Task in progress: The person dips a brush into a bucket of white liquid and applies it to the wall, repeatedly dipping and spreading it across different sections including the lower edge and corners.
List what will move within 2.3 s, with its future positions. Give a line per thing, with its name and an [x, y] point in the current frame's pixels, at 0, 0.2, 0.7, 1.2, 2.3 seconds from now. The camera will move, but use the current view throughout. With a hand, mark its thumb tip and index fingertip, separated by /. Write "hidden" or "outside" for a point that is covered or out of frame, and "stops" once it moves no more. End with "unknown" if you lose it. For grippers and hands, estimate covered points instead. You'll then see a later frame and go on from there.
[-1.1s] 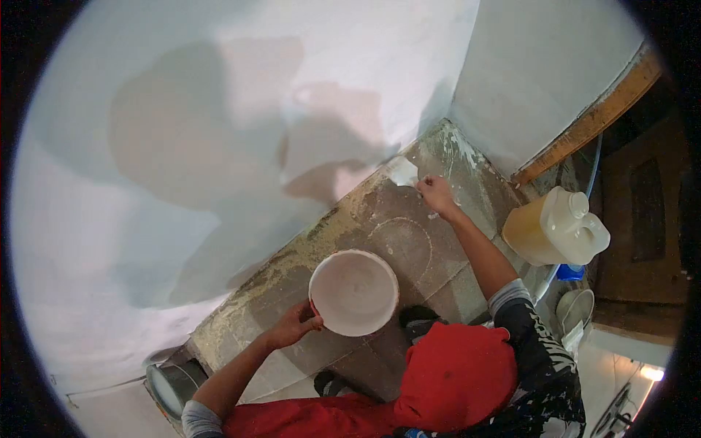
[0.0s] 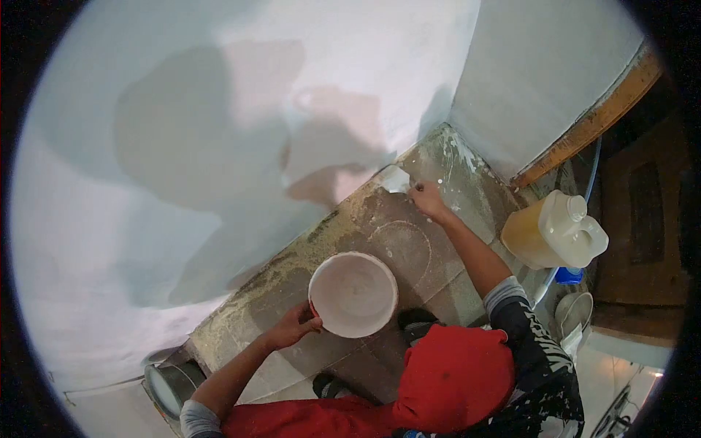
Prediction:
white paint brush: [395, 181] [394, 174] [384, 182] [382, 167] [369, 167]
right hand: [409, 186]/[411, 191] [408, 185]/[408, 191] [396, 194]/[398, 200] [399, 183]/[399, 190] [385, 175]/[391, 183]

